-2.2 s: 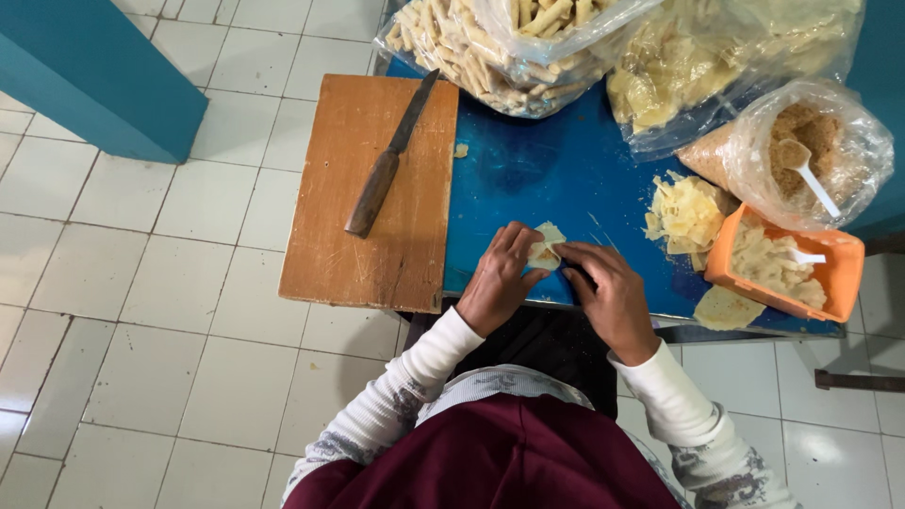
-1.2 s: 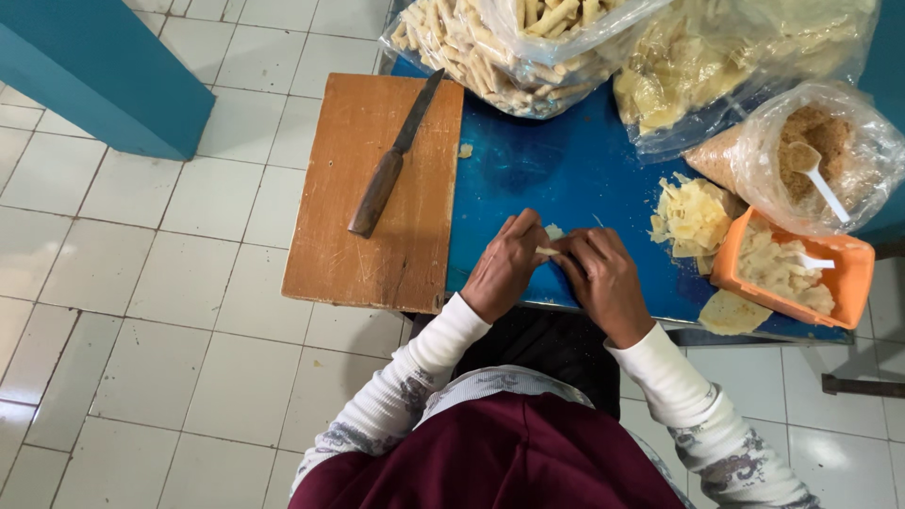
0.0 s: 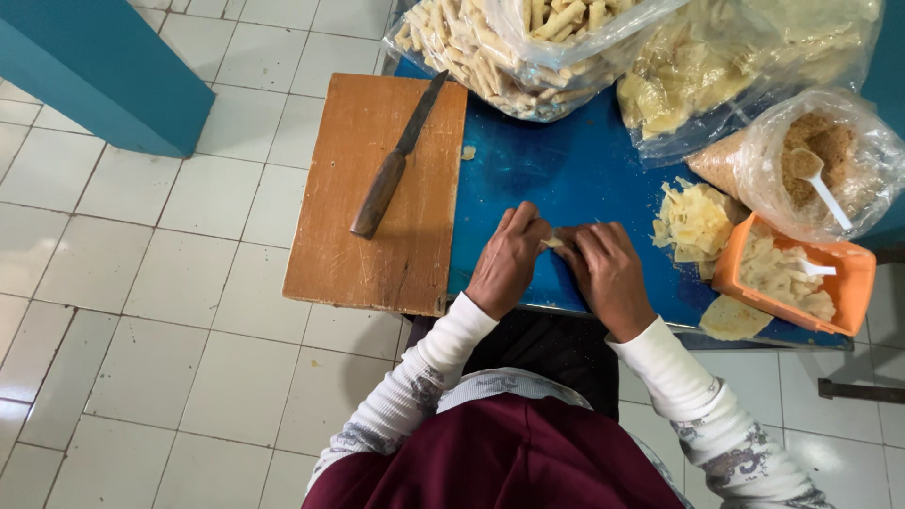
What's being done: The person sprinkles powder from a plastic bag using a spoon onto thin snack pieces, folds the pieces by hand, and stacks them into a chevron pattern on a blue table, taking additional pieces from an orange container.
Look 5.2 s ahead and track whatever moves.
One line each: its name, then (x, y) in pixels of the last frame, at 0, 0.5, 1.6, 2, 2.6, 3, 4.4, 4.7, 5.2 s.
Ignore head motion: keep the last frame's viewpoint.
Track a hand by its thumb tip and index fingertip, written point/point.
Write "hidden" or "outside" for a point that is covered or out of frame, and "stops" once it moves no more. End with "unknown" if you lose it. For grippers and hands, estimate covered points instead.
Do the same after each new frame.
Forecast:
small rolled pastry wrapper: (552, 243) (555, 234) (574, 247) (578, 250) (576, 261) (579, 265) (587, 216) hidden hidden
left hand: (544, 244)/(542, 237) (545, 225)/(544, 227) (558, 241)/(569, 232) (557, 248)/(565, 240) (560, 254)/(565, 250) (565, 259)/(569, 254) (549, 262)/(559, 232) (563, 267)/(534, 209) (663, 161)/(673, 125)
right hand: (560, 248)/(564, 236) (573, 244)/(566, 227) (598, 249)/(590, 240) (579, 260)/(585, 238) (733, 312)/(749, 302) (725, 299)/(738, 294) (610, 216)/(630, 194) (787, 2)/(799, 13) (717, 241)/(705, 223)

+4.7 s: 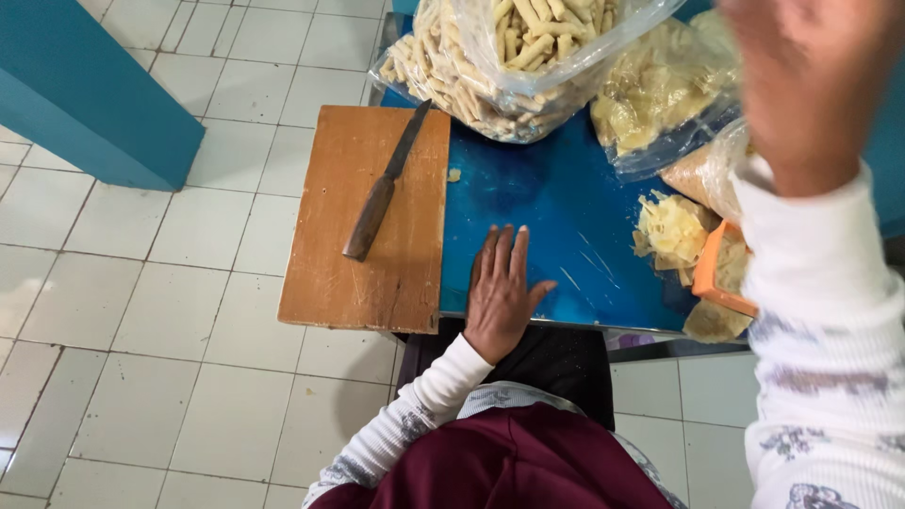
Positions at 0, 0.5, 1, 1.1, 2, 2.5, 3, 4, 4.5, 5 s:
stack of yellow pastry wrappers: hidden hidden hidden hidden (643, 192) (556, 221) (530, 235) (537, 252) (546, 160) (559, 254)
left hand: (553, 281)/(521, 226) (640, 175)/(647, 141) (613, 144)/(616, 129) (616, 171)/(610, 149) (587, 249)/(579, 224) (536, 228)/(544, 223) (513, 225)/(518, 241) (530, 260)/(532, 255) (517, 272)/(491, 217) (527, 269)/(516, 228)
right hand: (736, 28)/(749, 37) (697, 249)/(684, 232) (660, 100)/(652, 92) (658, 87)/(671, 42) (671, 180)/(662, 162) (606, 124)/(594, 100) (670, 144)/(660, 139) (541, 260)/(556, 221) (547, 148)/(565, 140) (582, 245)/(598, 237)

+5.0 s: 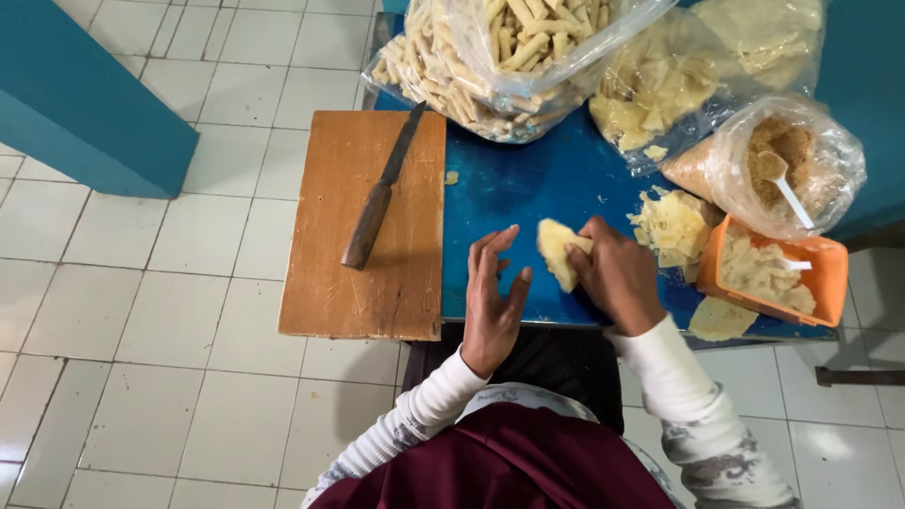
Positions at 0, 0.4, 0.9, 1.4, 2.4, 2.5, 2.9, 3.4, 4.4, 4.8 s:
stack of yellow pastry wrappers: (560, 252) (572, 244) (556, 228) (533, 231) (517, 235) (532, 233) (542, 235) (545, 237) (523, 239) (527, 239)
left hand: (528, 269)/(516, 229) (542, 259)/(545, 229) (519, 231)/(527, 225) (523, 226)/(526, 219) (494, 235)/(509, 224) (507, 235)/(519, 221) (531, 237)/(535, 225) (542, 243)/(542, 228) (512, 241)/(512, 223) (517, 243)/(516, 226)
right hand: (583, 242)/(599, 233) (589, 240)/(599, 221) (571, 215)/(584, 196) (547, 243)/(549, 228) (573, 226)/(562, 215) (572, 230)/(567, 216) (555, 241)/(557, 233) (562, 242)/(561, 235) (578, 210)/(579, 204) (575, 233)/(571, 228)

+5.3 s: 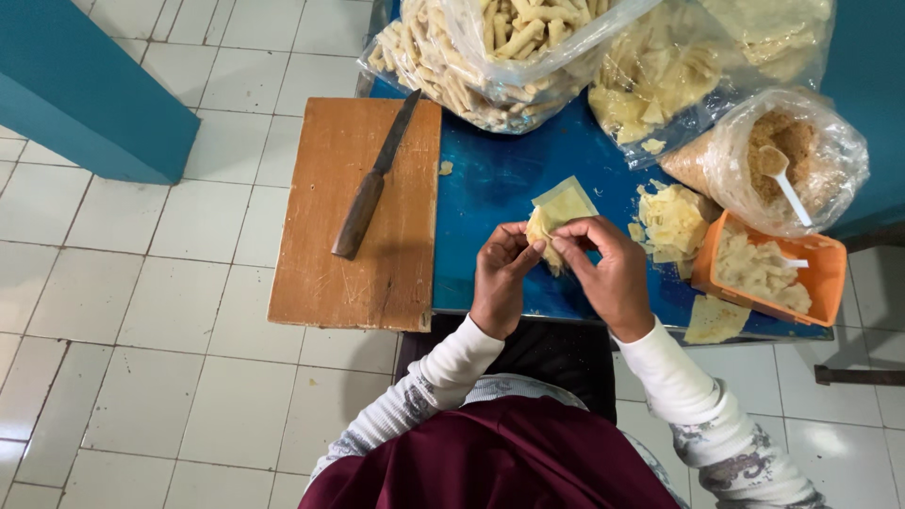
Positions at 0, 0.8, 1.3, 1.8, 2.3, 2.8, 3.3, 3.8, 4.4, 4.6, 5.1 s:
stack of yellow pastry wrappers: (544, 236) (513, 230) (524, 231) (541, 248) (536, 255) (504, 241) (505, 241) (533, 250) (518, 249) (509, 243) (518, 243)
thin yellow pastry sheet: hidden hidden hidden hidden hidden hidden hidden hidden (601, 217) (565, 234) (568, 237)
left hand: (539, 240)/(536, 228) (496, 234)/(494, 223) (507, 233)/(507, 221) (533, 242)/(525, 235) (534, 248)/(522, 237) (488, 238)/(487, 226) (491, 237)/(489, 227) (528, 251)/(525, 236) (506, 246)/(506, 236) (495, 242)/(496, 230) (504, 242)/(505, 229)
right hand: (554, 242)/(560, 234) (569, 231)/(568, 226) (569, 234)/(565, 221) (557, 248)/(557, 242) (596, 234)/(588, 230) (575, 241)/(573, 235) (579, 252)/(571, 242) (546, 260)/(551, 246) (619, 216)/(619, 213) (580, 238)/(576, 236) (562, 273)/(561, 257)

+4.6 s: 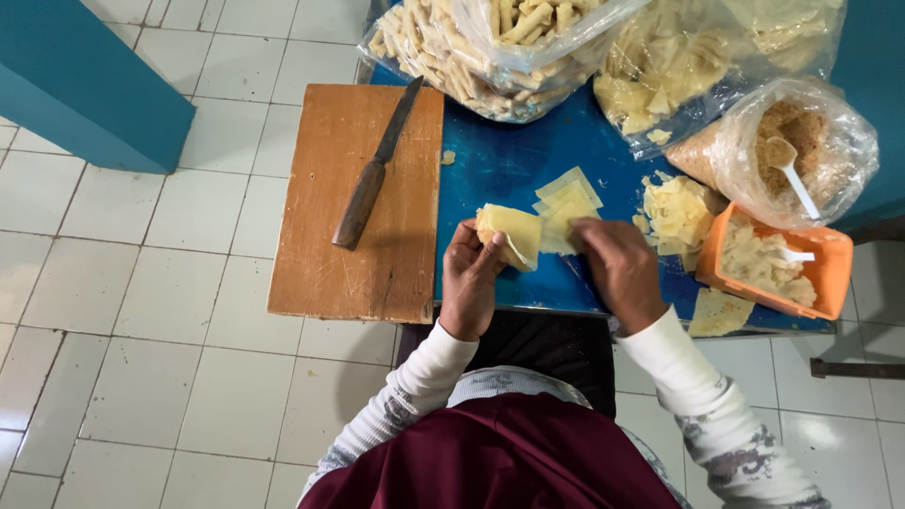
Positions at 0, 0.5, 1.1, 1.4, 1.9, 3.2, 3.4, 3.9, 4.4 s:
stack of yellow pastry wrappers: (511, 235) (519, 234) (532, 246) (515, 241) (503, 232) (534, 256) (526, 254) (555, 287) (549, 294)
thin yellow pastry sheet: hidden hidden (561, 237) (594, 221) (568, 239) hidden hidden hidden hidden
thin yellow pastry sheet: hidden hidden hidden hidden hidden (582, 239) (587, 238) (563, 252) (568, 266)
left hand: (496, 233)/(498, 222) (506, 233)/(507, 221) (525, 242)/(525, 235) (499, 235)/(499, 226) (486, 232)/(483, 224) (522, 250)/(514, 240) (517, 243)/(508, 224) (565, 269)/(553, 273) (545, 254)/(551, 275)
right hand: (582, 230)/(578, 228) (564, 266)/(563, 249) (581, 243)/(580, 243) (617, 214)/(621, 211) (593, 263)/(576, 257) (604, 233)/(600, 231) (612, 235)/(609, 233) (592, 253)/(589, 256) (596, 258)/(588, 261)

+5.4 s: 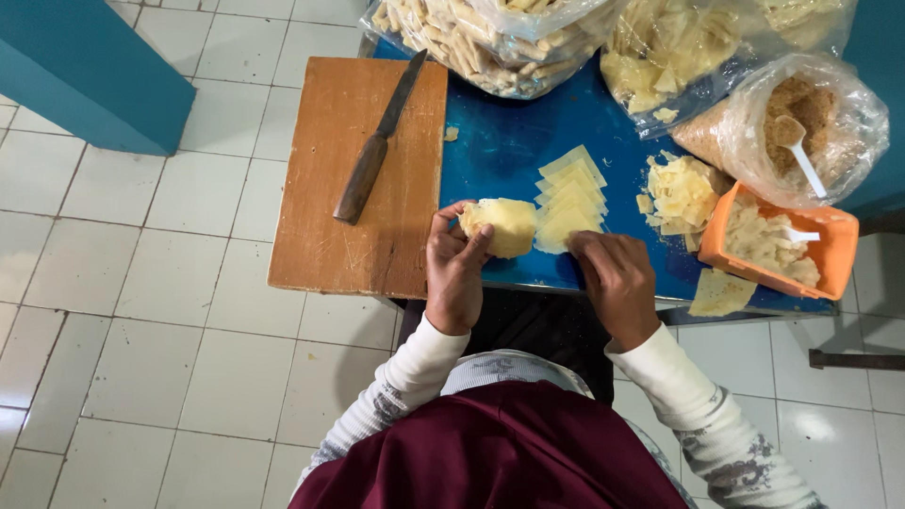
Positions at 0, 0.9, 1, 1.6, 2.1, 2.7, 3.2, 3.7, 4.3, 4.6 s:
stack of yellow pastry wrappers: (501, 226) (552, 222) (554, 224) (550, 242) (504, 229) (498, 229) (515, 233) (530, 236) (542, 249) (526, 247)
thin yellow pastry sheet: hidden hidden hidden (571, 231) (606, 215) (565, 245) stops
thin yellow pastry sheet: hidden hidden hidden hidden hidden hidden hidden hidden (570, 233) (607, 224)
left hand: (487, 226)/(473, 203) (515, 222)/(535, 202) (527, 228)/(539, 203) (542, 244)/(538, 206) (485, 231)/(480, 199) (479, 230)/(472, 196) (493, 231)/(489, 197) (507, 233)/(500, 194) (526, 237)/(521, 193) (516, 238)/(505, 195)
right hand: (579, 249)/(575, 244) (552, 244)/(559, 228) (556, 246)/(562, 230) (586, 227)/(583, 227) (621, 210)/(621, 199) (573, 260)/(566, 256) (581, 257)/(575, 244) (569, 252)/(564, 238) (590, 227)/(582, 226) (638, 220)/(633, 215)

